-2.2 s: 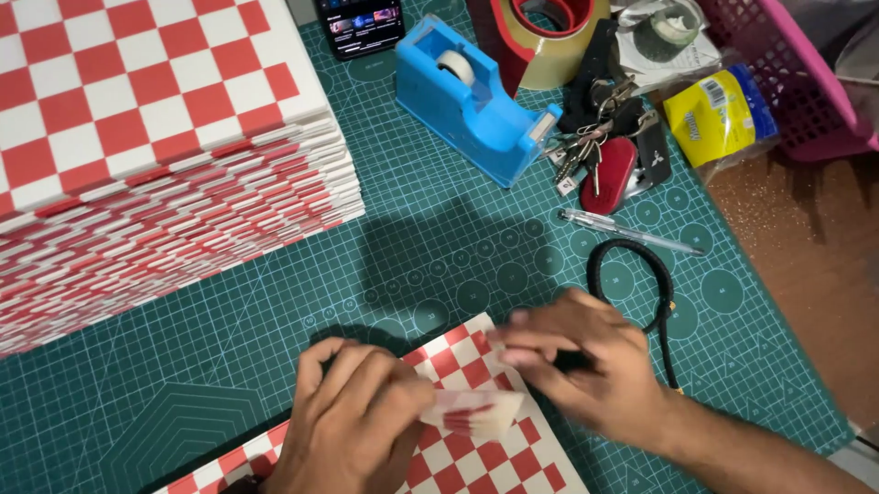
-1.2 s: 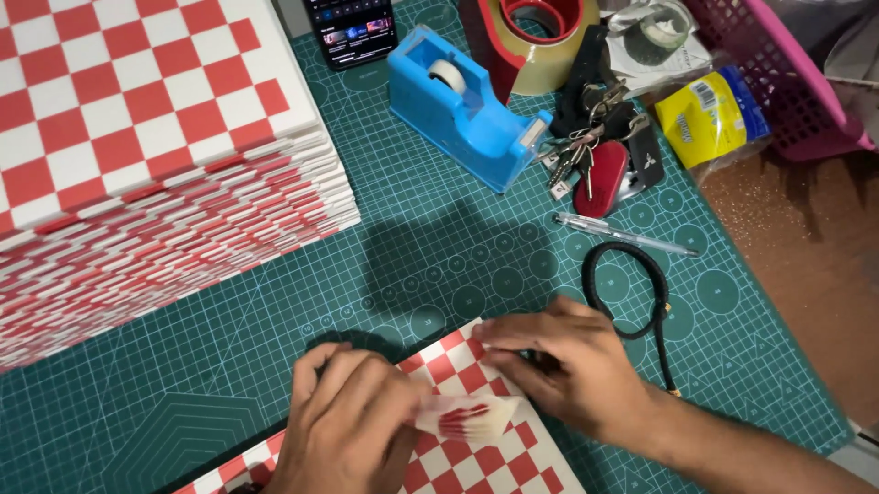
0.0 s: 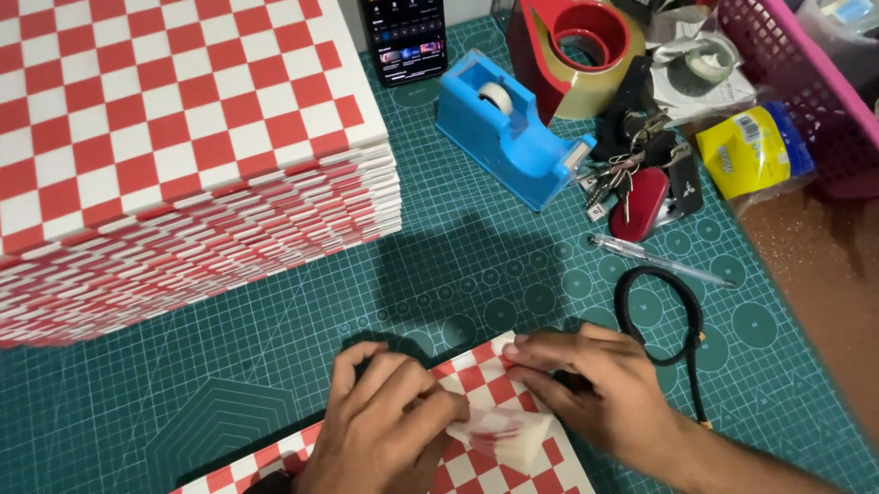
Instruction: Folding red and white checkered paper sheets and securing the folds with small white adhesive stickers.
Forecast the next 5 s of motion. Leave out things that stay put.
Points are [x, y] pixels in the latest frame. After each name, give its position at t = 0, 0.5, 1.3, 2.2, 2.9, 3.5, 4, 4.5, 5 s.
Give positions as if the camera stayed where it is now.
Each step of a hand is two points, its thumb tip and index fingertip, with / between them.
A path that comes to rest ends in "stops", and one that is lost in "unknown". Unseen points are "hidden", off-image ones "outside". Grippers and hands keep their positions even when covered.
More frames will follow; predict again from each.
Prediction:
left hand: [431, 395]/[448, 415] [433, 401]/[453, 415] [450, 412]/[453, 418] [442, 403]/[449, 417] [428, 406]/[450, 420] [460, 424]/[459, 414] [434, 410]/[457, 403] [469, 442]/[463, 419] [457, 436]/[482, 429]
right hand: [512, 384]/[519, 348] [518, 389]/[521, 340] [518, 397]/[528, 363] [530, 388]/[540, 359] [521, 386]/[524, 334] [517, 391]/[529, 337] [526, 386]/[518, 348] [525, 427]/[531, 395] outside/[533, 490]

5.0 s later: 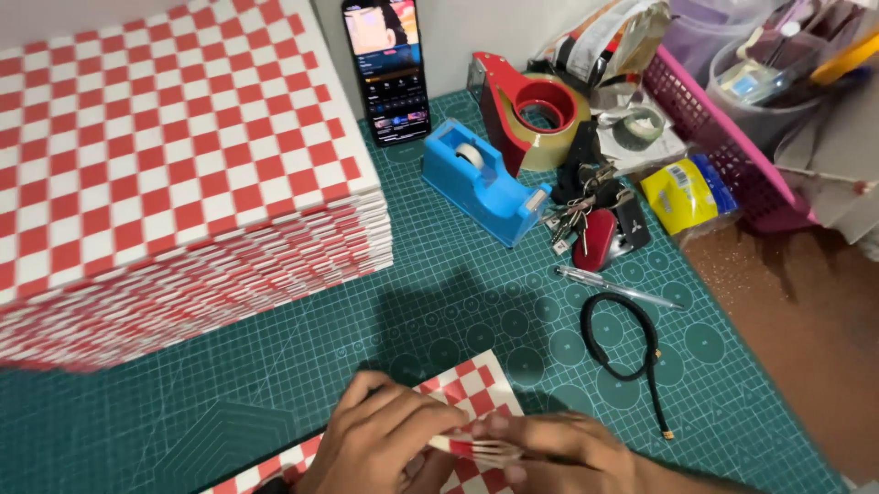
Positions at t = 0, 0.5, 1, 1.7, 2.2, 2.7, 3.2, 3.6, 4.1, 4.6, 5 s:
bundle of red and white checkered paper sheets: [460, 467] outside [445, 490] [414, 480] outside outside outside outside stops
left hand: [444, 429]/[465, 425] [432, 487]/[471, 493] outside outside outside outside outside outside [409, 403]/[389, 374] [418, 457]/[413, 396] [417, 452]/[412, 392]
right hand: [519, 492]/[507, 469] outside/[498, 425] outside/[504, 483] [540, 461]/[502, 443] outside/[483, 468] [518, 464]/[495, 448] [540, 361]/[519, 340] [517, 431]/[504, 410] [523, 402]/[516, 373] [520, 412]/[510, 368] [513, 408]/[503, 369]

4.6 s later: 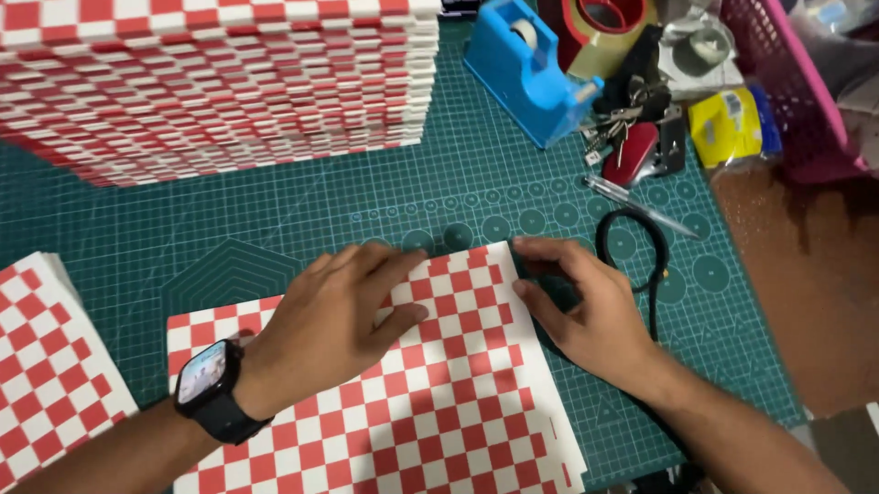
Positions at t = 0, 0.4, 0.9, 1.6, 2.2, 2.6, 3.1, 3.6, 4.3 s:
stack of red and white checkered paper sheets: [385, 391] [389, 392] [393, 387] [390, 378] [380, 356] [366, 352] [369, 350] stops
left hand: [418, 310]/[421, 259] [417, 307]/[420, 255] [448, 296]/[448, 247] [462, 286]/[465, 242] [456, 277]/[456, 256] [455, 267]/[453, 245] [438, 274]/[440, 284] [439, 275]/[447, 286] [443, 260]/[454, 286]
right hand: [521, 289]/[520, 248] [514, 286]/[512, 248] [516, 281]/[512, 245] [514, 280]/[513, 249] [508, 272]/[515, 245] [501, 289]/[518, 257] [505, 293]/[529, 248] [501, 290]/[522, 244] [507, 295]/[538, 239]

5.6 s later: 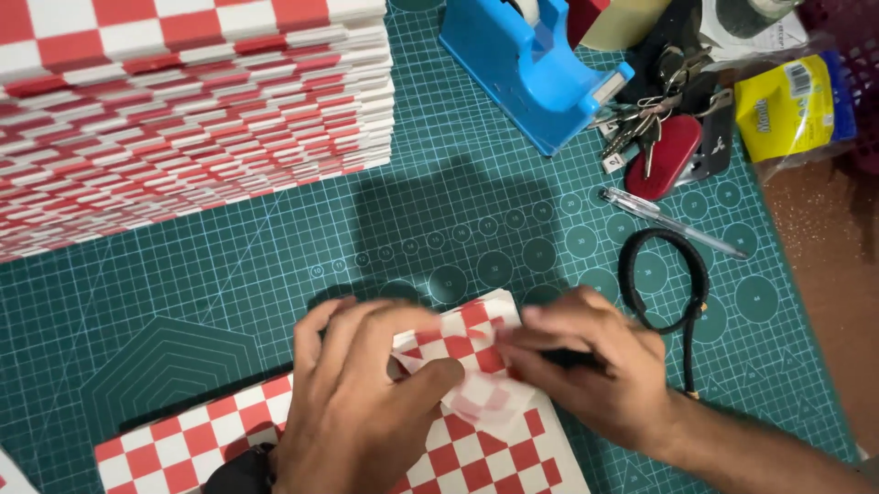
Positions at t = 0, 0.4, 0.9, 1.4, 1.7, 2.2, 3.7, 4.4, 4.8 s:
left hand: [441, 366]/[442, 338] [441, 365]/[443, 351] [451, 371]/[451, 367] [449, 375]/[447, 372] [437, 362]/[454, 377] [470, 455]/[457, 379] [451, 358]/[452, 373] [454, 372]/[453, 371] [463, 358]/[450, 374]
right hand: [503, 362]/[531, 308] [500, 354]/[531, 305] [508, 358]/[542, 326] [519, 365]/[549, 345] [506, 349]/[527, 314] [505, 349]/[520, 317] [515, 350]/[522, 313] [509, 362]/[531, 325] [523, 354]/[529, 329]

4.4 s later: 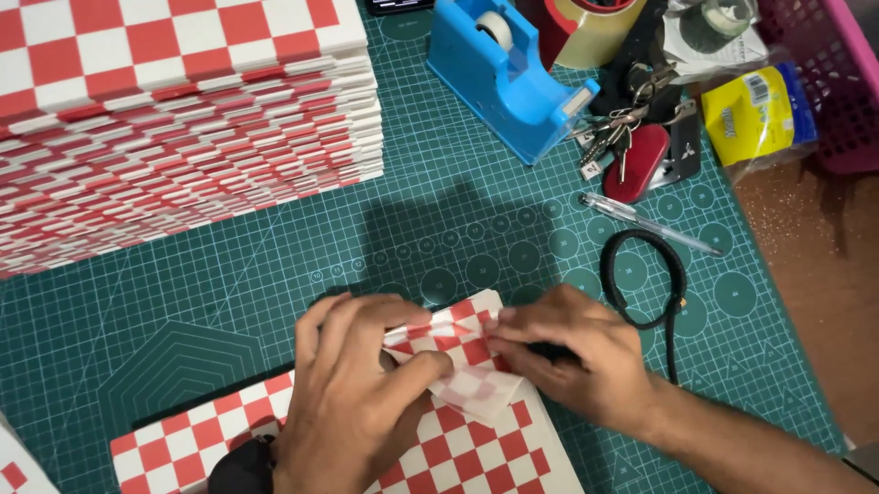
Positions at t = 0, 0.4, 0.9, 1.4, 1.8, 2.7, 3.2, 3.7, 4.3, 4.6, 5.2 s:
left hand: [441, 370]/[438, 367] [447, 355]/[434, 369] [437, 363]/[438, 369] [448, 379]/[441, 364] [442, 374]/[442, 369] [421, 360]/[437, 366] [429, 383]/[435, 376] [428, 359]/[434, 351] [425, 355]/[437, 370] [418, 356]/[438, 374] [411, 356]/[437, 377]
right hand: [493, 360]/[508, 322] [506, 353]/[509, 328] [488, 352]/[503, 312] [492, 363]/[507, 321] [491, 345]/[495, 324] [493, 342]/[494, 320] [491, 336]/[497, 315] [511, 337]/[502, 304] [508, 352]/[503, 328] [491, 338]/[501, 309] [494, 336]/[510, 296]

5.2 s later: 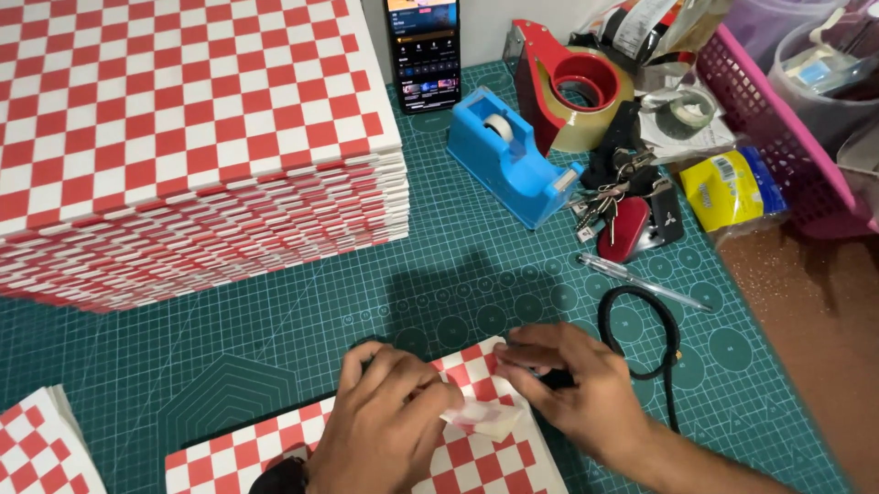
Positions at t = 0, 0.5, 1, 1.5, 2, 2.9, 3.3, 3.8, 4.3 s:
left hand: [428, 389]/[450, 408] [426, 396]/[446, 398] [443, 390]/[452, 407] [434, 401]/[452, 409] [426, 394]/[446, 410] [437, 395]/[449, 390] [435, 400]/[450, 406] [438, 393]/[453, 401] [455, 396]/[457, 403]
right hand: [504, 378]/[518, 342] [508, 381]/[520, 341] [517, 388]/[529, 364] [502, 383]/[511, 359] [504, 376]/[510, 349] [509, 383]/[512, 353] [506, 387]/[515, 354] [512, 388]/[518, 353] [518, 371]/[517, 339]

